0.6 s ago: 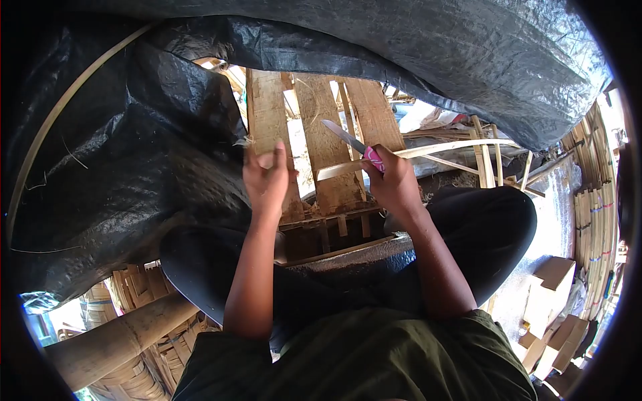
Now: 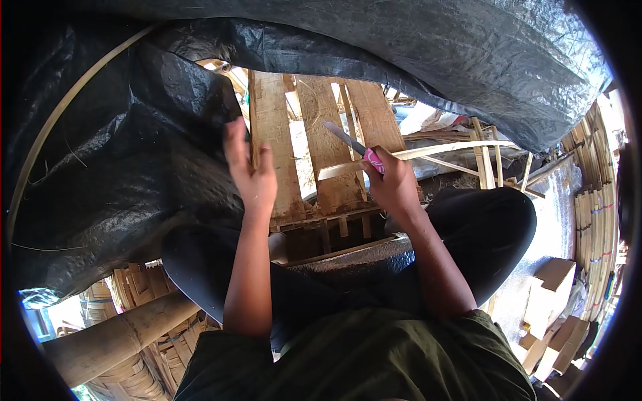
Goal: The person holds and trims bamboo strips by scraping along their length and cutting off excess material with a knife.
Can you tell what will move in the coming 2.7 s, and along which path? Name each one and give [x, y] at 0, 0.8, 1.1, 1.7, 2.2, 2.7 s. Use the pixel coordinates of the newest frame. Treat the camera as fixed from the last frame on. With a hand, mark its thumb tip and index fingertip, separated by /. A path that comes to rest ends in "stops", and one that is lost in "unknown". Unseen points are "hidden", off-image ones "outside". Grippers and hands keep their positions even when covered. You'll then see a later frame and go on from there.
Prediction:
knife with pink handle: [356, 146] [356, 150] [341, 138] [477, 136] [368, 78] [337, 87]
long pale bamboo strip: [413, 153] [403, 153] [408, 148] [347, 204] [348, 90] [333, 100]
left hand: [264, 150]/[230, 125] [276, 189]/[269, 186] [273, 184]/[261, 194] [169, 246]/[167, 265] [230, 172]/[224, 176] [256, 171]/[256, 169]
right hand: [364, 164]/[371, 162] [367, 161]/[371, 155] [353, 154]/[358, 145] [479, 167]/[490, 169] [404, 98]/[401, 96] [347, 91]/[355, 97]

